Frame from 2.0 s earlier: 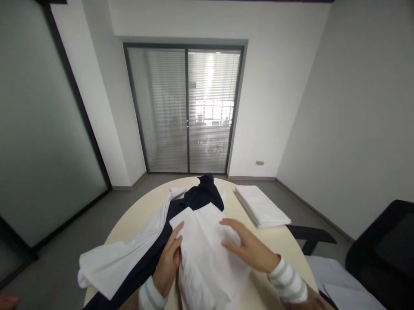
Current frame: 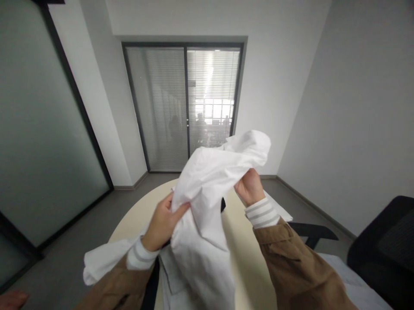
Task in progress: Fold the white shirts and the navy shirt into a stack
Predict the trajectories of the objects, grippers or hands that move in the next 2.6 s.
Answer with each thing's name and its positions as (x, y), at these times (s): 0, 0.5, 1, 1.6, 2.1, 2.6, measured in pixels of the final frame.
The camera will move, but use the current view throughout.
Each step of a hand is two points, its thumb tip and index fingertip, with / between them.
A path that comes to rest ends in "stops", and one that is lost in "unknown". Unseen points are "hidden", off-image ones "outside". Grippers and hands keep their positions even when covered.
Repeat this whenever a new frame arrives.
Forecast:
white shirt: (206, 207) (183, 230) (173, 217) (181, 217) (160, 223) (160, 223)
white shirt: (279, 211) (279, 211) (279, 211) (279, 211) (252, 193) (216, 207)
left hand: (191, 200)/(188, 191) (184, 216)/(167, 190) (153, 215)/(157, 200) (166, 238)/(170, 216) (199, 216)/(196, 199) (199, 215)/(201, 207)

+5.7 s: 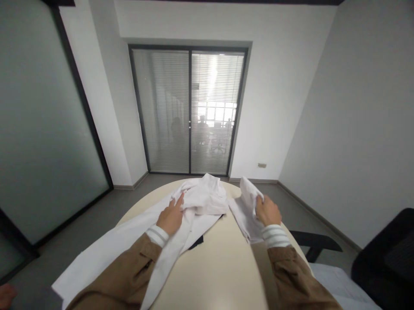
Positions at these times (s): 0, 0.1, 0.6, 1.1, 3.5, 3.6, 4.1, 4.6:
white shirt: (248, 211) (250, 202) (212, 232) (211, 238) (168, 226) (170, 223) (159, 216) (154, 215)
navy shirt: (197, 242) (197, 242) (197, 242) (197, 242) (197, 242) (197, 242) (189, 227) (185, 220)
right hand: (258, 196)/(258, 199) (263, 187)/(260, 188) (232, 193)/(233, 188) (204, 267)/(199, 212) (222, 194)/(227, 188) (223, 194)/(230, 187) (200, 216)/(202, 202) (216, 221)/(214, 214)

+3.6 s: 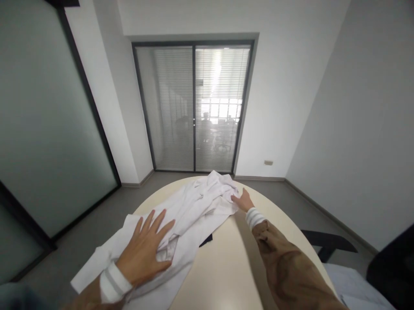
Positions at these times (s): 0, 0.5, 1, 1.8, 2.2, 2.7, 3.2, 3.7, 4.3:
white shirt: (180, 222) (168, 215) (163, 213) (156, 211) (156, 211) (156, 211) (156, 211) (156, 211) (153, 208)
navy shirt: (207, 239) (197, 226) (194, 219) (188, 209) stops
left hand: (165, 262)/(173, 229) (162, 236)/(159, 212) unknown
right hand: (231, 193)/(238, 186) (208, 214)/(210, 200) (224, 220)/(222, 212) (226, 222)/(225, 212) (223, 223)/(224, 212) stops

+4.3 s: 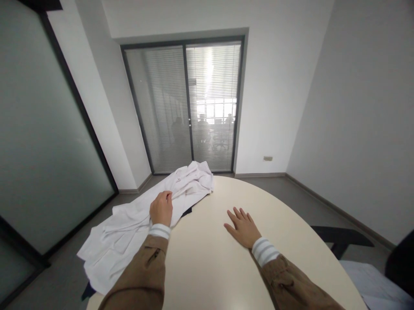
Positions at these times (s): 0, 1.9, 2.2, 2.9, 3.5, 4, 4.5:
white shirt: (146, 215) (211, 238) (213, 240) (217, 258) (221, 256) (219, 242) (220, 243)
left hand: (170, 195)/(172, 193) (184, 198)/(188, 201) unknown

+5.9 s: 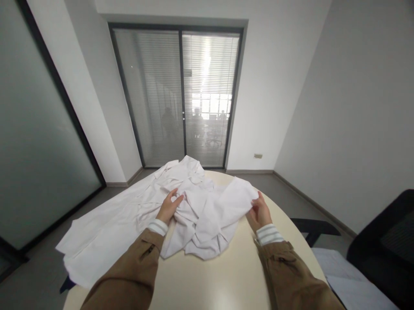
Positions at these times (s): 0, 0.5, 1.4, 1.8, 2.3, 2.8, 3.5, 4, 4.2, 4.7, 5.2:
white shirt: (208, 215) (206, 222) (213, 215) (213, 214) (213, 214) (212, 222) (209, 223) (209, 224) (210, 224) (210, 227) (222, 246)
left hand: (183, 196)/(179, 189) (188, 204)/(187, 194) (211, 235)/(206, 221) (193, 208)/(191, 207) (190, 222)/(183, 211) (178, 219)/(177, 214) (201, 228)/(200, 239) unknown
right hand: (251, 199)/(254, 188) (236, 204)/(237, 196) (237, 209)/(234, 203) (248, 195)/(247, 192) (238, 204)/(238, 196) (248, 211)/(248, 201) (251, 210)/(244, 194) (237, 213)/(236, 201) (250, 199)/(250, 193) (251, 226)/(243, 203) (283, 250)/(276, 237)

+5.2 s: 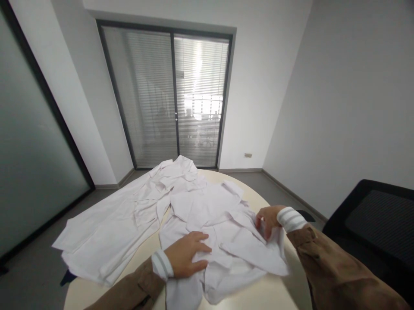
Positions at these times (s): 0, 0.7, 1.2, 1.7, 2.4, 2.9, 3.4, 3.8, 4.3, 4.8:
white shirt: (215, 232) (213, 232) (217, 224) (217, 223) (214, 215) (214, 215) (212, 215) (212, 215) (213, 229) (210, 235)
left hand: (207, 267)/(213, 252) (195, 248)/(201, 225) (212, 242)/(215, 228) (216, 255)/(224, 248) (215, 231)/(216, 237) (207, 234)/(210, 237) (215, 248)/(223, 241) (217, 241)/(219, 236) (238, 305)/(246, 286) (232, 296)/(242, 281)

